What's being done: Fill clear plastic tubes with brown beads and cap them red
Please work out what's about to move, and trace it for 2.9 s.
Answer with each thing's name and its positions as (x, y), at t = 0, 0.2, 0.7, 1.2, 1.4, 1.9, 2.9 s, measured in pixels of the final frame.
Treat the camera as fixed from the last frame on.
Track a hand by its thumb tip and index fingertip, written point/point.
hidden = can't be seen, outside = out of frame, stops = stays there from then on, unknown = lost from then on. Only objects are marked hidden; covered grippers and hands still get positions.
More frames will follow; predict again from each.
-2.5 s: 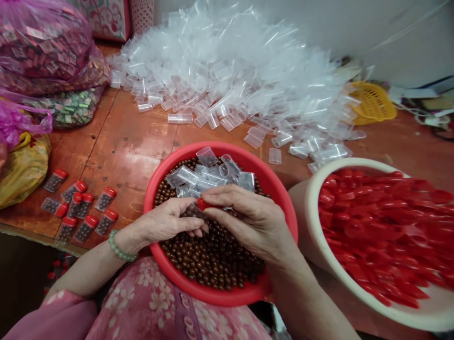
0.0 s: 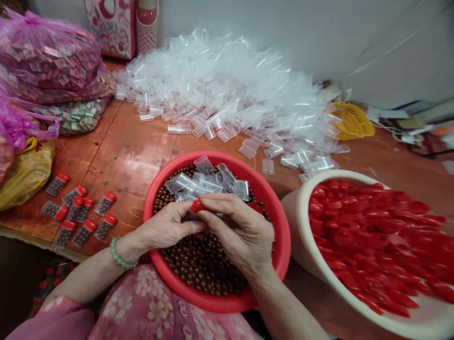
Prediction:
clear plastic tube of brown beads: (192, 215) (191, 216) (189, 217) (189, 215) (189, 216) (243, 195) (201, 211)
small red cap: (196, 205) (196, 205) (190, 207) (191, 206) (191, 208) (261, 185) (205, 194)
left hand: (218, 229)/(217, 223) (212, 228)/(210, 224) (205, 227)/(204, 226) (211, 221)/(213, 220) (210, 227)/(211, 227) (182, 179)/(211, 201) (203, 180)/(214, 200)
right hand: (203, 213)/(199, 205) (203, 213)/(198, 206) (197, 213)/(192, 208) (183, 224)/(186, 195) (181, 227)/(186, 198) (203, 206)/(240, 172) (187, 220)/(200, 182)

